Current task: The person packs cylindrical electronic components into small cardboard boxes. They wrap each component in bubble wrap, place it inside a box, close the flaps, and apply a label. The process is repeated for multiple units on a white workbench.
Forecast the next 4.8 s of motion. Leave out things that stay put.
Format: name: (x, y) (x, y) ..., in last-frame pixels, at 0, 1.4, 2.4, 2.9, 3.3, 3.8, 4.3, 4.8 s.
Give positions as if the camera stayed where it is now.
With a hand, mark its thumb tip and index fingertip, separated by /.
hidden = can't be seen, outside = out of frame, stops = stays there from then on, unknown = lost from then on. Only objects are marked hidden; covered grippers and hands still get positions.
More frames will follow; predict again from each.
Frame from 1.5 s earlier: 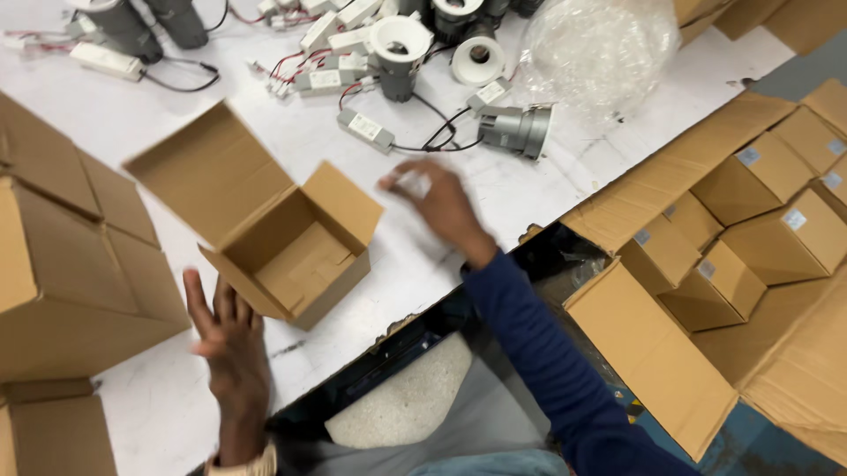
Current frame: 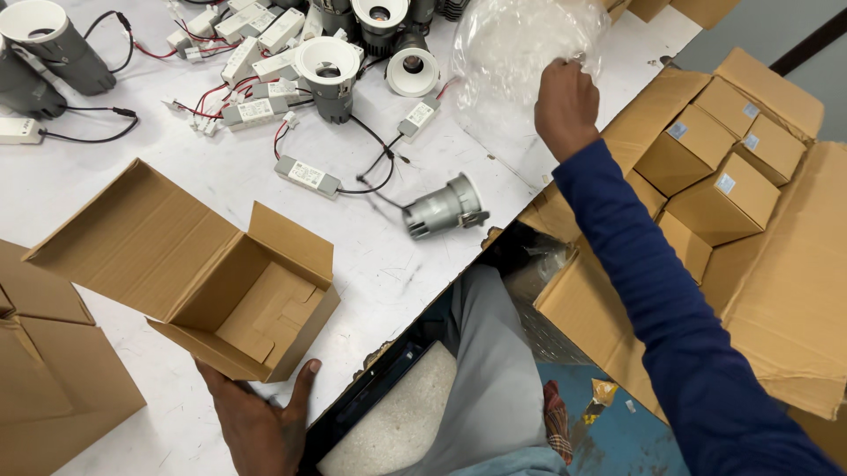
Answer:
small cardboard box with hinged lid: (249, 304) (340, 294) stops
grey cylindrical downlight with white rim: (445, 208) (412, 233) (411, 221) (446, 209) stops
pile of clear plastic bags: (527, 53) (569, 75) (589, 69) (572, 111) (565, 102) (543, 35) (588, 43) (588, 43)
clear plastic bag: hidden hidden hidden hidden (614, 246) (579, 250) (534, 255) (491, 249)
left hand: (316, 367)/(206, 343) (447, 250)/(392, 212) (430, 245)/(363, 217) (526, 277)/(553, 250) (500, 174)/(478, 146) (526, 248)/(522, 220) (520, 259)/(493, 236) (431, 273)/(421, 256)
right hand: (557, 95)/(559, 78) (544, 87)/(569, 53) (681, 53)/(672, 52) (577, 100)/(567, 92) (565, 203)/(553, 179) (553, 96)/(566, 52) (531, 174)/(517, 165) (549, 201)/(533, 178)

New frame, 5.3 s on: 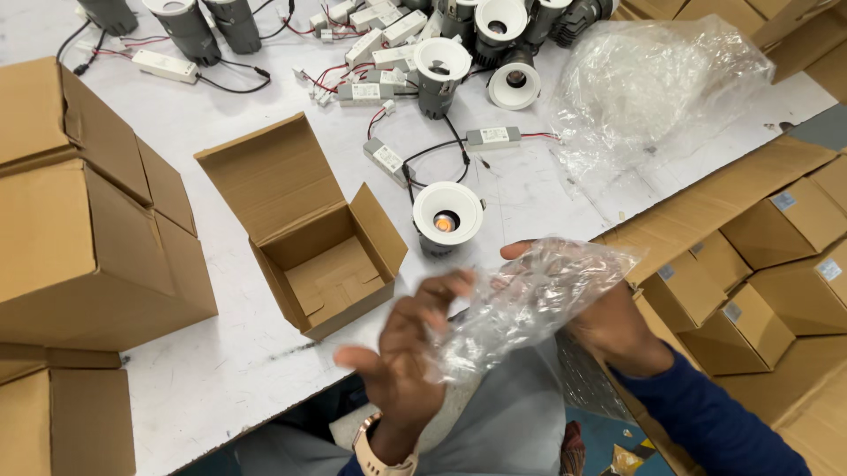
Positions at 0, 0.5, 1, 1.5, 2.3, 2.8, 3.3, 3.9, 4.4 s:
grey cylindrical downlight with white rim: (446, 218) (446, 218) (446, 218) (446, 218) (446, 218) (446, 218) (475, 231) (512, 282) (438, 264)
grey and white LED driver with wires: (492, 136) (492, 136) (492, 136) (492, 136) (492, 136) (492, 136) (492, 136) (508, 162) (514, 189)
clear plastic bag: (529, 301) (490, 271) (519, 287) (521, 344) (521, 343) (488, 227) (469, 216) (516, 286) (448, 238)
left hand: (446, 315)/(438, 278) (442, 298)/(462, 299) (473, 301)/(470, 288) (463, 299)/(449, 275) (459, 270)/(471, 276) (425, 213)/(421, 211) (420, 215)/(418, 215) (447, 213)/(438, 208) (471, 288)/(393, 219)
right hand: (530, 299)/(509, 269) (525, 278)/(513, 261) (544, 228)/(545, 246) (569, 328)/(547, 308) (513, 293)/(491, 276) (465, 171)/(463, 169) (470, 178)/(474, 173) (530, 239)/(492, 223) (490, 207)/(475, 208)

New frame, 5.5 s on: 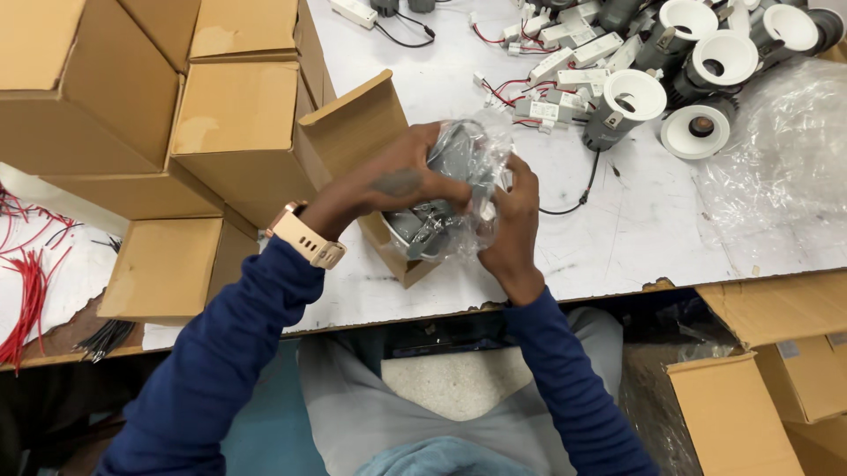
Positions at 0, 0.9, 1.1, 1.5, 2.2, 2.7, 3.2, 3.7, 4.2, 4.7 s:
small cardboard box with hinged lid: (390, 218) (408, 224) (407, 216) (399, 220) (390, 227) (403, 227) (412, 229) (413, 231) (422, 220) (424, 210)
grey cylindrical downlight with white rim: (439, 196) (428, 217) (432, 209) (394, 224) (391, 231) (418, 236) (418, 236) (418, 236) (418, 236) hidden
grey and white LED driver with wires: hidden hidden (504, 241) (526, 157) (381, 190) (388, 190) (421, 194) (408, 198) (408, 198) hidden
clear plastic bag: (453, 188) (431, 217) (434, 208) (394, 224) (391, 231) (418, 236) (418, 236) (418, 236) (418, 236) hidden
left hand: (464, 198)/(468, 170) (429, 253)/(422, 200) (455, 248)/(426, 195) (425, 259)/(431, 241) (431, 262)/(444, 220) (436, 229)/(419, 218) (414, 206)/(413, 205) (355, 176)/(354, 156) (424, 217)/(367, 151) (429, 268)/(401, 229)
right hand: (463, 202)/(477, 177) (478, 234)/(479, 206) (489, 270)/(510, 223) (543, 191)/(563, 156) (423, 184)/(409, 163) (437, 197)/(430, 190) (459, 203)/(437, 190) (437, 234)/(439, 224) (472, 203)/(488, 162) (472, 228)/(491, 178)

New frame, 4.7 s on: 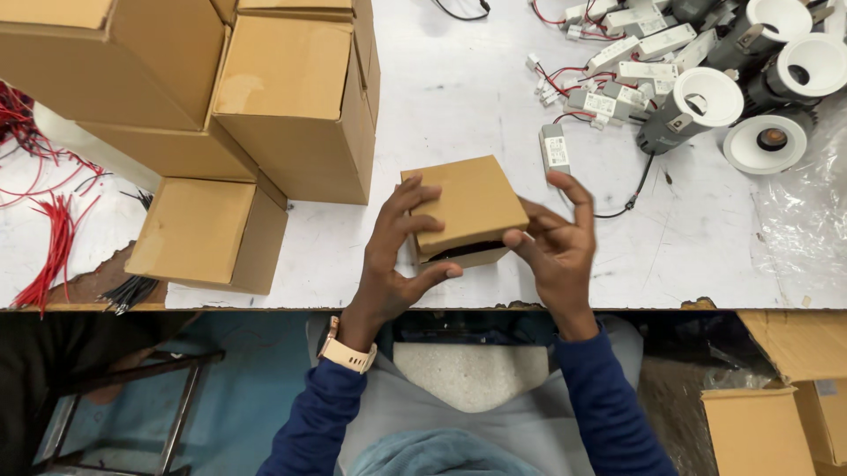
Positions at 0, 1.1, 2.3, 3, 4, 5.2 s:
small cardboard box with hinged lid: (463, 212) (469, 228) (143, 181) stops
small closed cardboard box: hidden hidden hidden hidden outside (491, 220)
small silver label sticker: hidden hidden hidden hidden outside (459, 189)
left hand: (459, 271)/(436, 228) (482, 279)/(438, 214) (294, 258)/(175, 283) (445, 257)/(437, 232) (471, 258)/(463, 235) (513, 272)/(436, 183)
right hand: (511, 237)/(537, 184) (541, 241)/(546, 201) (526, 250)/(523, 219) outside outside (480, 180)/(474, 170)

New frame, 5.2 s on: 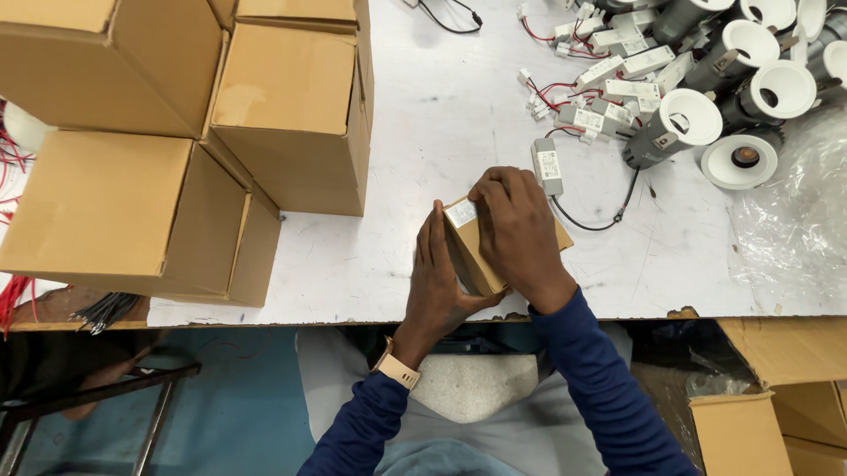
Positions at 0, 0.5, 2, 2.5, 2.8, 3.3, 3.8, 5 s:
small silver label sticker: (461, 213) (466, 211) (465, 213) (466, 213) (467, 213) (466, 211) (527, 160) (677, 285)
left hand: (514, 295)/(436, 206) (514, 297)/(437, 206) (516, 297)/(440, 204) (516, 297)/(441, 204) (512, 294)/(442, 203) (508, 298)/(436, 202) (511, 296)/(441, 200) (490, 305)/(419, 206)
right hand: (482, 204)/(477, 196) (499, 212)/(480, 194) (481, 199)/(486, 191) (481, 197)/(481, 194) (487, 199)/(486, 198) (503, 170)/(500, 184) (538, 142)/(531, 146) (687, 282)/(700, 273)

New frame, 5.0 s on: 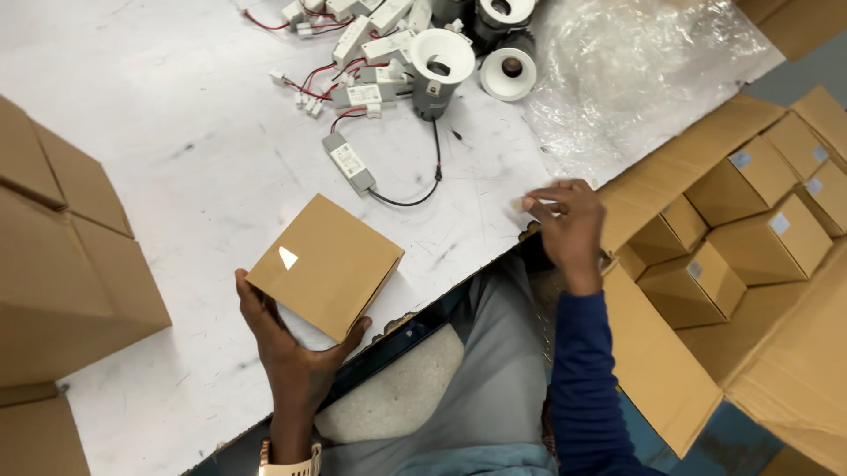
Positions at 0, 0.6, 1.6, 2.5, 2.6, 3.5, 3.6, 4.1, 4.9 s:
small closed cardboard box: (326, 268) (322, 271) (337, 273) (334, 276) (333, 278) (341, 276) (342, 275) (335, 265) (332, 269)
left hand: (371, 324)/(238, 273) (367, 326)/(231, 277) (385, 310)/(253, 260) (388, 313)/(258, 256) (388, 315)/(258, 258) (389, 313)/(263, 256) (390, 314)/(263, 256) (375, 319)/(249, 274) (404, 357)/(393, 357)
right hand: (526, 200)/(531, 186) (508, 205)/(509, 192) (303, 243)/(282, 226) (325, 240)/(315, 247) (335, 235)/(314, 236) (313, 247)/(309, 239) (321, 226)/(316, 225) (452, 205)/(454, 202) (417, 327)/(407, 322)

